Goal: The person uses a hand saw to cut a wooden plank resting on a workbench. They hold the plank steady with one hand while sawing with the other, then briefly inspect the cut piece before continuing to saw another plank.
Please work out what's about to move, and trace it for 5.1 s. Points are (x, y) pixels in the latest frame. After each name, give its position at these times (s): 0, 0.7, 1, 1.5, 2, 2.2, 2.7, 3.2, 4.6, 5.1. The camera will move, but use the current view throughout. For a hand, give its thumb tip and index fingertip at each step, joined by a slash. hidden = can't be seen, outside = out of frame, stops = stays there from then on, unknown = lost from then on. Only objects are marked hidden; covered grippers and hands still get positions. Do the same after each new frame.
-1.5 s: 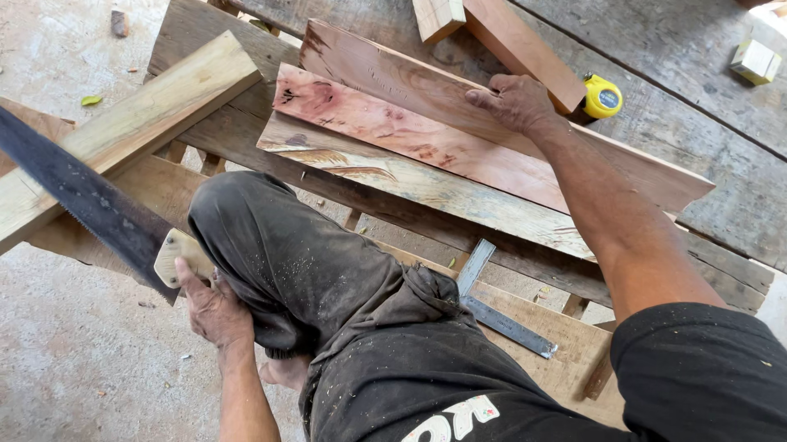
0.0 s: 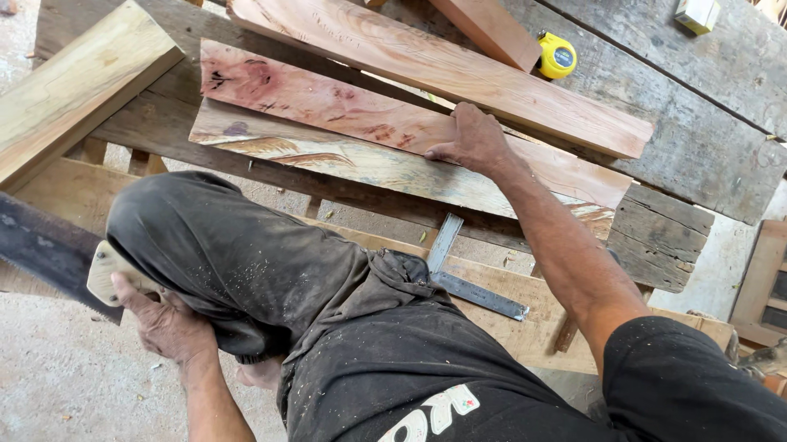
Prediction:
hand saw with pale wooden handle: (31, 242) (61, 263) (52, 255) (51, 256) (39, 252) (35, 247) (29, 245) (46, 252) outside outside
pink and cream plank with dark red knots: (412, 128) (406, 144) (409, 148) (409, 150) (412, 137) (414, 139) (418, 128) (409, 116) stops
right hand: (427, 158)/(457, 125) (418, 189)/(452, 153) (425, 184)/(450, 154) (418, 182)/(433, 139) (425, 164)/(449, 128) (431, 175)/(457, 136) (436, 162)/(451, 135) (355, 207)/(358, 192) (343, 209)/(338, 186) (344, 206)/(338, 184)

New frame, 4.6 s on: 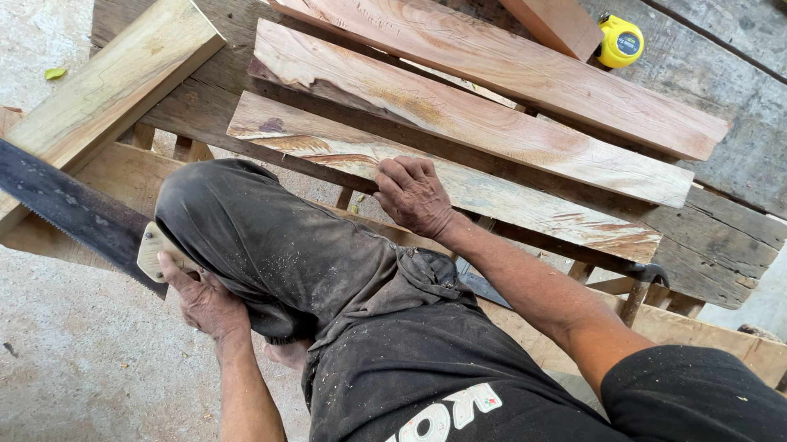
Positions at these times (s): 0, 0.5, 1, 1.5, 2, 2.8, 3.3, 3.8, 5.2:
hand saw with pale wooden handle: (68, 204) (66, 205) (58, 194) (19, 199) outside outside (26, 282) (47, 262) (7, 260)
pale greenish plank with a knot: (43, 135) (43, 135) (43, 135) (43, 135) (43, 135) (44, 122) (40, 103) (46, 100) (26, 121)
left hand: (209, 260)/(161, 257) (207, 263)/(160, 255) (212, 244)/(159, 242) (206, 251)/(125, 258) (138, 299)/(104, 293) (153, 352)/(123, 360) (170, 278)/(132, 304) (184, 259)/(144, 286) (171, 262)/(133, 287)
right hand: (379, 199)/(375, 176) (380, 197)/(375, 175) (373, 189)/(375, 174) (378, 177)/(385, 164) (312, 122)/(314, 112) (84, 142)/outside (87, 128)/(6, 70) (88, 128)/(3, 72) (78, 132)/(5, 71)

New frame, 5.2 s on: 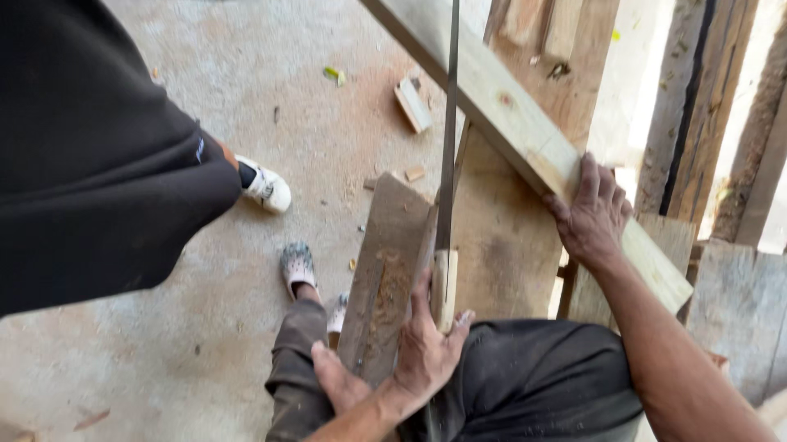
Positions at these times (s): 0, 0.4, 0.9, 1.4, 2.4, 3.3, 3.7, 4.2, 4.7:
hand saw with pale wooden handle: (449, 153) (447, 160) (433, 155) (399, 125) (440, 103) (450, 100) (467, 68) (456, 100) (420, 154)
pale greenish plank with a knot: (516, 125) (520, 131) (513, 130) (501, 115) (467, 41) (463, 39) (452, 35) (466, 41) (464, 45)
left hand: (468, 312)/(426, 266) (467, 316)/(428, 270) (445, 317)/(408, 272) (364, 291)/(342, 246) (385, 261)/(368, 211) (391, 232)/(382, 184) (399, 208)/(390, 165) (405, 227)/(394, 176) (388, 280)/(372, 228)
right hand: (543, 197)/(588, 155) (540, 200)/(586, 156) (537, 209)/(580, 157) (509, 179)/(530, 118) (474, 102)/(494, 26) (476, 104)/(493, 25) (469, 101)/(490, 26) (476, 103)/(504, 24) (477, 104)/(514, 37)

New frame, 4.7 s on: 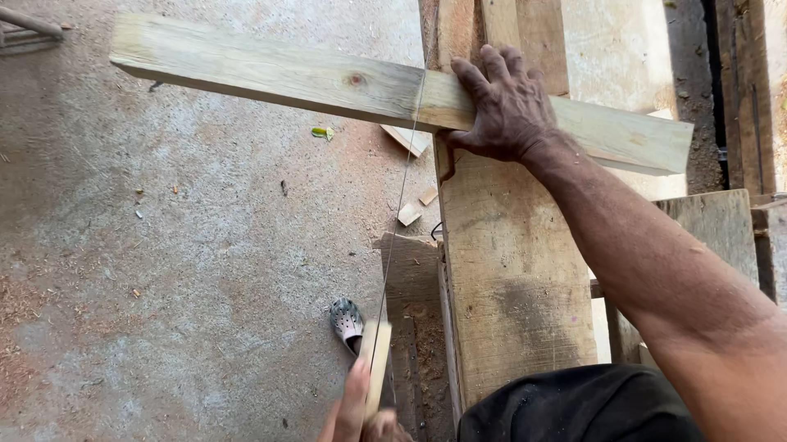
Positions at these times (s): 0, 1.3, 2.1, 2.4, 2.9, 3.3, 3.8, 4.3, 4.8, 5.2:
hand saw with pale wooden handle: (393, 233) (392, 243) (432, 54) (394, 228) (424, 89) (436, 41) (399, 206) (385, 269) (407, 158) (431, 37)
left hand: (400, 374)/(366, 330) (389, 359)/(361, 317) (426, 202)/(400, 159) (400, 331)/(376, 293) (412, 243)/(388, 194) (428, 175)/(406, 134) (406, 312)/(388, 278) (405, 339)/(374, 299) (406, 314)/(377, 276) (427, 186)/(405, 143)

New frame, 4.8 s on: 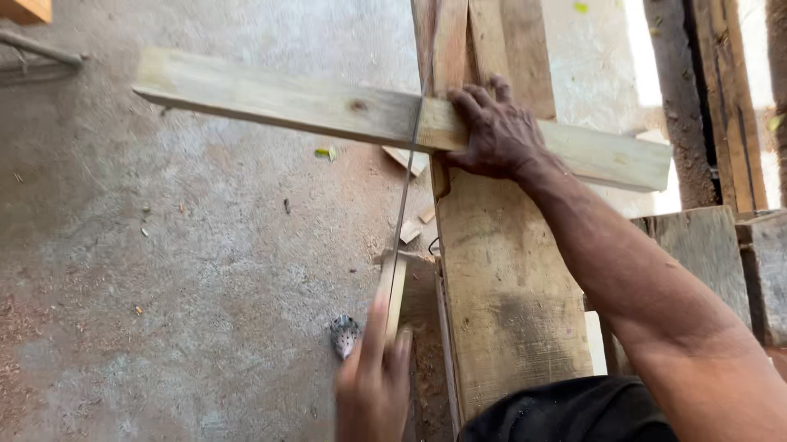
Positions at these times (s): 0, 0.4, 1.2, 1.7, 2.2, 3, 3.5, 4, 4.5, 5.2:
hand saw with pale wooden handle: (407, 178) (428, 73) (405, 180) (417, 120) (428, 66) (412, 140) (426, 63) (425, 66) (406, 177) (424, 81)
left hand: (406, 325)/(379, 289) (425, 203)/(405, 165) (404, 320)/(381, 282) (416, 250)/(393, 210) (430, 194)/(405, 154) (411, 282)/(386, 241) (427, 186)/(402, 146) (424, 197)/(402, 160) (415, 288)/(387, 248) (422, 218)/(403, 180)

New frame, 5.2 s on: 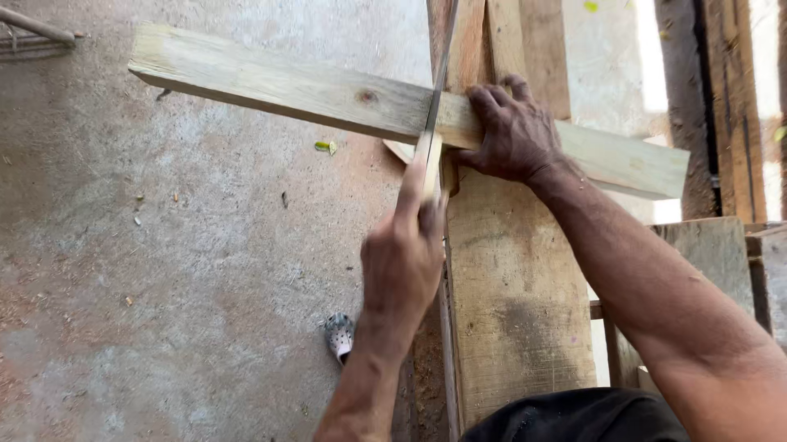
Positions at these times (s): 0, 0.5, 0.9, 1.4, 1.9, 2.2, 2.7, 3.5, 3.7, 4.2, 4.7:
hand saw with pale wooden handle: (441, 76) (410, 198) (403, 223) (428, 115) (438, 70) (388, 288) (403, 228) (406, 220) (437, 79) (432, 117) (401, 242)
left hand: (432, 218)/(414, 179) (414, 319)/(387, 277) (398, 369)/(369, 331) (416, 272)/(393, 233) (436, 206)/(411, 162) (401, 356)/(379, 319) (399, 358)/(372, 319) (411, 331)/(388, 293) (434, 217)/(410, 175) (425, 255)/(404, 213) (409, 334)/(386, 293)

